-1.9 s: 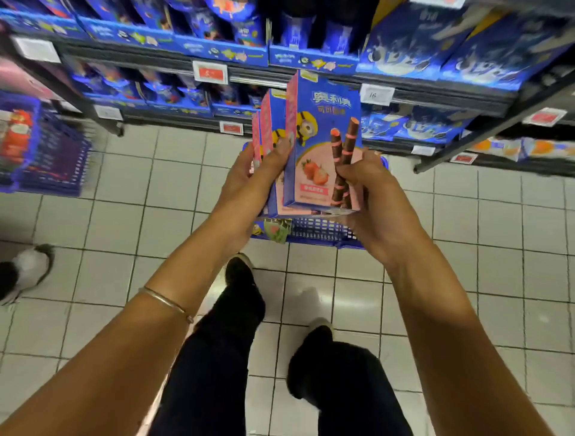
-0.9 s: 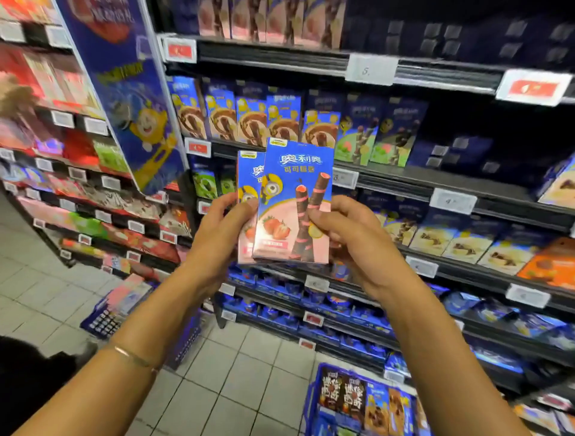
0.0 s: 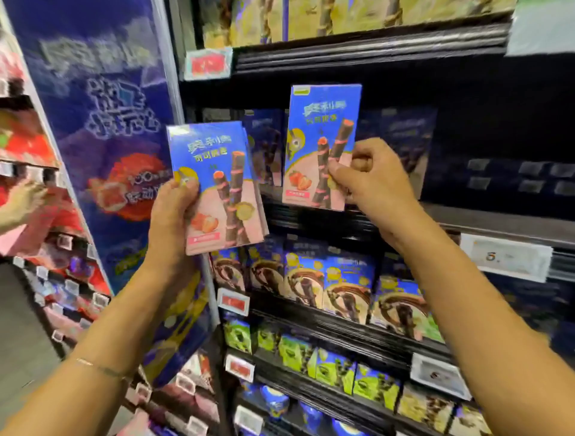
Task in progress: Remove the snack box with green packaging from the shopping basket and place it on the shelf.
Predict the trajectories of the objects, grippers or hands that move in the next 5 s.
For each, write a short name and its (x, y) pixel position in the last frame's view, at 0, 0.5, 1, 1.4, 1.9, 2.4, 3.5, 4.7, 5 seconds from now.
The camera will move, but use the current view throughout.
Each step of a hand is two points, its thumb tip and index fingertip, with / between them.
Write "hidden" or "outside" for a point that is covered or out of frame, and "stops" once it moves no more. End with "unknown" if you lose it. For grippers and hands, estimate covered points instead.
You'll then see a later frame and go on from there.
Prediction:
pink strawberry wafer roll box: (321, 147) (221, 113) (242, 134) stops
pink strawberry wafer roll box: (216, 187) (183, 170) (180, 149) (211, 147) (284, 123) (284, 146) hidden (270, 127) (270, 127)
pink strawberry wafer roll box: (259, 202) hidden hidden hidden (237, 152) (240, 152) (325, 143) (343, 153) (347, 155)
pink strawberry wafer roll box: hidden hidden hidden hidden hidden hidden (286, 125) (338, 141) (412, 139)
left hand: (199, 180)/(198, 183) (192, 169)/(211, 165) (200, 154)/(214, 155) (228, 150)/(233, 151) (222, 135)/(223, 143) (223, 136)/(221, 142) (289, 124)/(282, 121) (324, 147)/(319, 131) (307, 138)/(278, 122)
right hand: (328, 166)/(341, 157) (255, 150)/(270, 151) (264, 157)/(285, 156) (249, 158)/(260, 162) (326, 129)/(332, 150) (317, 172)/(336, 164) (338, 155)/(347, 146) (352, 151)/(370, 135) (433, 153)/(444, 138)

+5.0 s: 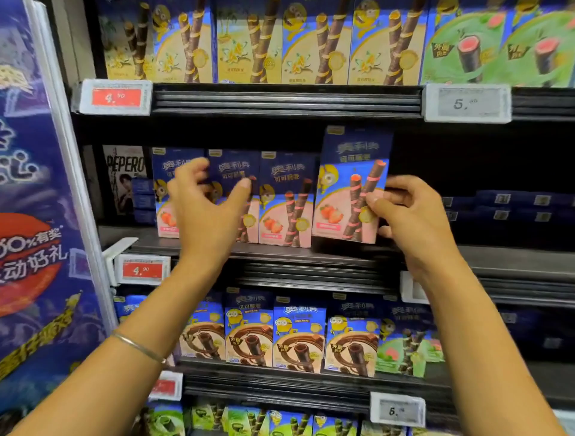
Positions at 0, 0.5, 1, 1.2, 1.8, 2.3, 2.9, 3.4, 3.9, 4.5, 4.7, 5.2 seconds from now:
pink strawberry wafer roll box: (174, 187) (174, 187) (181, 186) (180, 186) (178, 189) (180, 189) (180, 189) (183, 194) (224, 212) hidden hidden hidden
pink strawberry wafer roll box: (352, 185) (346, 202) (343, 201) (343, 201) (341, 199) (342, 200) (342, 199) (344, 201) (364, 210) hidden hidden hidden
left hand: (245, 183)/(210, 165) (242, 191)/(133, 162) (236, 197)/(145, 176) (237, 199)/(151, 178) (235, 203)/(143, 177) (217, 175)/(156, 179) (207, 175)/(173, 185) (184, 160)/(145, 171) (269, 249)/(247, 229) outside outside outside
right hand: (369, 198)/(375, 183) (342, 218)/(368, 202) (317, 217)/(354, 201) (311, 214)/(355, 200) (313, 219)/(352, 200) (319, 210)/(336, 206) (316, 221)/(349, 207) (337, 201)/(354, 200) (424, 261)/(417, 242) outside outside outside

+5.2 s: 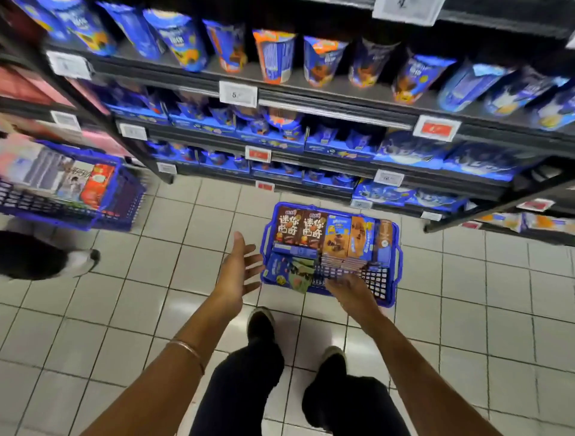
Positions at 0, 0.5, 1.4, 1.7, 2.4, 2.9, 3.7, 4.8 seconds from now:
green wafer roll box: (291, 272) (285, 273) (278, 234) (278, 236) (265, 229) (273, 232) (251, 223) hidden
green wafer roll box: hidden hidden (292, 279) (290, 272) (312, 250) (300, 234) (274, 227) (282, 232)
green wafer roll box: hidden (296, 252) (296, 252) (296, 252) (296, 252) (296, 252) (293, 249) (319, 221)
left hand: (238, 233)/(257, 246) (253, 219)/(265, 222) (274, 230)/(282, 224) (266, 229)/(279, 224) (249, 220)/(268, 215) (266, 221)/(280, 217) (276, 222)/(275, 215) (272, 219)/(282, 219)
right hand: (325, 282)/(332, 287) (286, 290)/(295, 261) (311, 256)/(315, 255) (301, 271)/(307, 268) (328, 246)/(331, 237) (311, 237)/(319, 230) (300, 252)/(305, 244) (328, 235)/(323, 234)

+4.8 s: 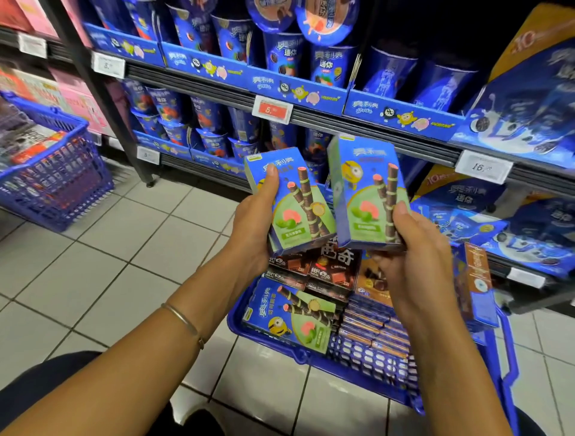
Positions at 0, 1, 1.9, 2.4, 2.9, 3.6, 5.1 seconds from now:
green wafer roll box: (292, 200) (270, 202) hidden hidden hidden hidden hidden
green wafer roll box: (368, 192) (307, 209) (296, 189) (295, 198) (273, 183) hidden hidden
green wafer roll box: (289, 316) (289, 316) (332, 276) (345, 193) (314, 191) hidden hidden
left hand: (276, 171)/(295, 189) (318, 203)/(297, 194) (300, 178)/(296, 181) (299, 161)/(305, 183) (281, 157)/(308, 185) unknown
right hand: (393, 208)/(380, 212) (335, 220)/(323, 219) (342, 259)/(344, 258) (362, 194)/(351, 198) (333, 195)/(318, 199) unknown

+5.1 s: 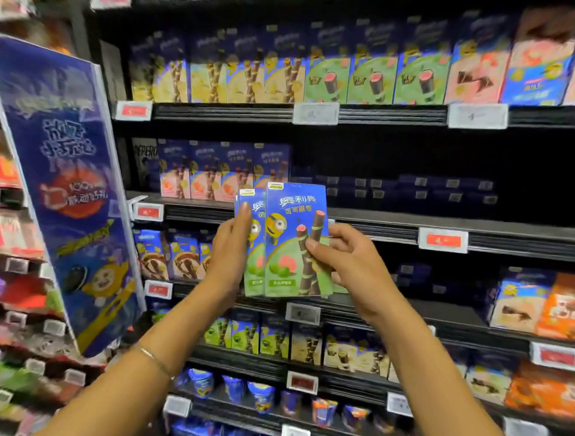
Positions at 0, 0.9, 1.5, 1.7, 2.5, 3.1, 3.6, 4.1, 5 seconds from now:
green wafer roll box: hidden hidden hidden hidden hidden (270, 171) (282, 170) (286, 173) (289, 173)
green wafer roll box: (252, 241) (248, 175) (251, 173) (252, 175) (278, 176) (344, 179) (350, 176) (344, 175) (340, 174)
green wafer roll box: (297, 240) (319, 174) (311, 172) (311, 172) (309, 170) stops
left hand: (250, 197)/(265, 222) (225, 150)/(254, 152) (229, 150)/(257, 153) (231, 152)/(257, 156) (261, 150)/(266, 160) (256, 149)/(254, 156) (267, 147)/(266, 155) (272, 151)/(271, 158) (274, 150)/(276, 160)
right hand: (307, 244)/(311, 235) (327, 175)/(335, 174) (315, 174)/(321, 173) (313, 176)/(320, 171) (282, 174)/(290, 170) (346, 183)/(351, 182) (348, 175)/(360, 178) (345, 170)/(353, 178) (346, 170)/(354, 173)

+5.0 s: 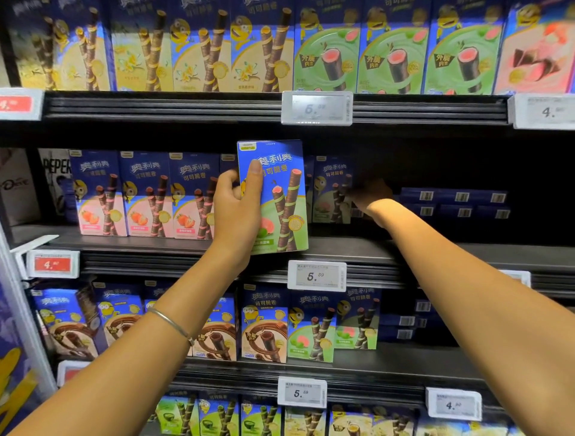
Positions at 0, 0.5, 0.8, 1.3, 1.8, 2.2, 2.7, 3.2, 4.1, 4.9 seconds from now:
green wafer roll box: hidden hidden hidden hidden hidden hidden hidden (292, 195) (298, 197) (304, 199)
green wafer roll box: (274, 197) (286, 200) (284, 201) (286, 203) (285, 202) (283, 202) (302, 200) (365, 193) (376, 192) (372, 191)
left hand: (252, 164)/(253, 177) (264, 167)/(265, 178) (263, 168)/(263, 178) (265, 170)/(265, 183) (263, 169)/(264, 181) (263, 169)/(264, 181) (282, 165)/(280, 178) (275, 177)/(271, 178) (279, 179)/(276, 181) (286, 182)/(282, 183)
right hand: (341, 186)/(349, 189) (345, 206)/(354, 204) (341, 209)/(353, 200) (346, 205)/(351, 204) (345, 208)/(348, 204) (344, 209)/(348, 206) (345, 154)/(338, 172) (371, 201)/(376, 187) (376, 189)/(388, 182) (380, 200)/(384, 195)

